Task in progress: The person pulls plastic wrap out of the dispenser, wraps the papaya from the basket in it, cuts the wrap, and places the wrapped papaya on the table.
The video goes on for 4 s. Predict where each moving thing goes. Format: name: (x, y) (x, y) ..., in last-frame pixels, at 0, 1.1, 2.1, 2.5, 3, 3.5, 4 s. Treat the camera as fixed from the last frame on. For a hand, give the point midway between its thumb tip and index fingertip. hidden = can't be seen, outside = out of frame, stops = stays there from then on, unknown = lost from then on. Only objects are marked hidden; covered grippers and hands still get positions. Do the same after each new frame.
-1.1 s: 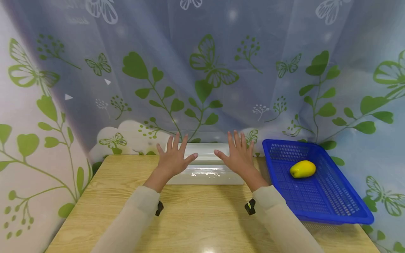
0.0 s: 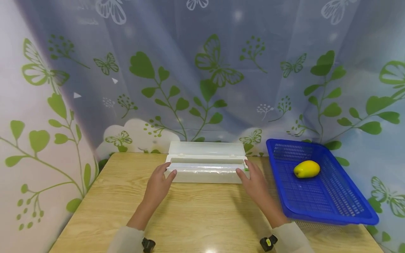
clear plastic wrap sheet: (206, 171) (206, 171) (206, 173) (208, 170) (207, 167) (207, 165) (207, 162)
left hand: (175, 164) (170, 172) (175, 172) (173, 171) (173, 165) (174, 161) (173, 154)
right hand: (239, 162) (244, 177) (240, 175) (242, 173) (242, 164) (241, 161) (242, 155)

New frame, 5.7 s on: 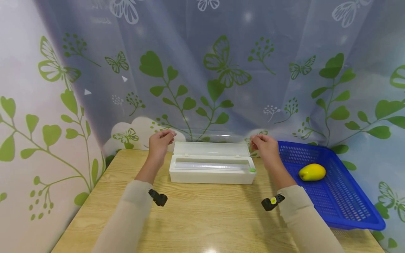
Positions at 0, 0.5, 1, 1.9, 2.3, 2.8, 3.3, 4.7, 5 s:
clear plastic wrap sheet: (213, 149) (213, 145) (213, 141) (215, 132) (216, 130) (216, 137) (214, 156) (212, 217) (212, 219)
left hand: (176, 132) (176, 125) (176, 118) (175, 104) (175, 101) (170, 114) (161, 147) (160, 240) (162, 245)
right hand: (248, 137) (250, 130) (252, 123) (255, 110) (257, 107) (263, 121) (270, 152) (263, 248) (259, 252)

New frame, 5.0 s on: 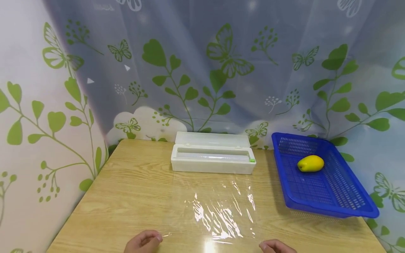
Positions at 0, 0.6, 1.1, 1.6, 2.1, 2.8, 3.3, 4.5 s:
right hand: (256, 238) (254, 232) (256, 232) (270, 214) (295, 170) (300, 147) (302, 145) (303, 157)

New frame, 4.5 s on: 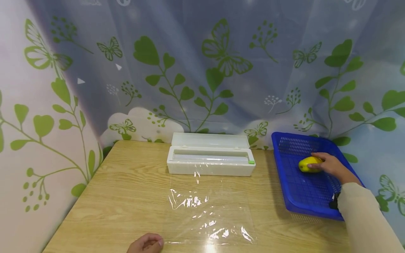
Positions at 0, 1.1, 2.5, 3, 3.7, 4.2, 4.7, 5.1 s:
yellow papaya: (310, 164) (306, 166) (277, 149) (251, 164) (210, 190) (206, 195) stops
right hand: (305, 157) (300, 158) (273, 142) (247, 157) (209, 183) (204, 187) (206, 185) (208, 185)

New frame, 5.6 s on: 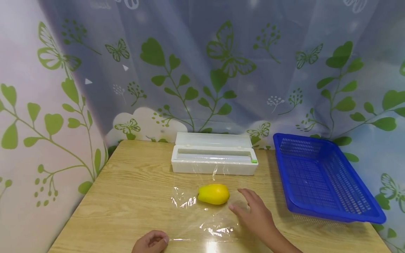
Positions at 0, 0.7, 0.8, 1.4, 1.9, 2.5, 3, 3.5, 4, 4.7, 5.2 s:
yellow papaya: (213, 194) (213, 194) (213, 194) (213, 194) (213, 194) (213, 194) (213, 194) (213, 194) (213, 194) (213, 187) (213, 185)
clear plastic wrap sheet: (212, 208) (213, 208) (213, 208) (213, 208) (213, 202) (213, 192) (213, 188) (213, 186) (212, 184) (211, 182) (211, 180)
left hand: (171, 233) (171, 232) (171, 232) (171, 232) (170, 225) (170, 205) (172, 192) (175, 182) (177, 172) stops
right hand: (232, 193) (254, 236) (254, 236) (252, 233) (253, 222) (254, 199) (252, 185) (249, 175) (247, 170) (245, 174) (244, 178)

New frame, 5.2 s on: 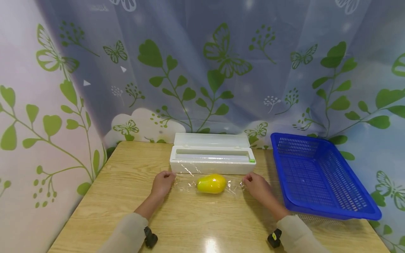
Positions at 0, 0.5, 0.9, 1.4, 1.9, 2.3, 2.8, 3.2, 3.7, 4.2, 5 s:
left hand: (177, 173) (178, 174) (177, 173) (177, 172) (176, 172) (180, 177) (205, 186) (208, 180) (208, 177) (208, 176) (208, 174)
right hand: (242, 177) (239, 176) (242, 175) (244, 173) (245, 173) (239, 178) (217, 188) (216, 183) (214, 178) (215, 174) (216, 175)

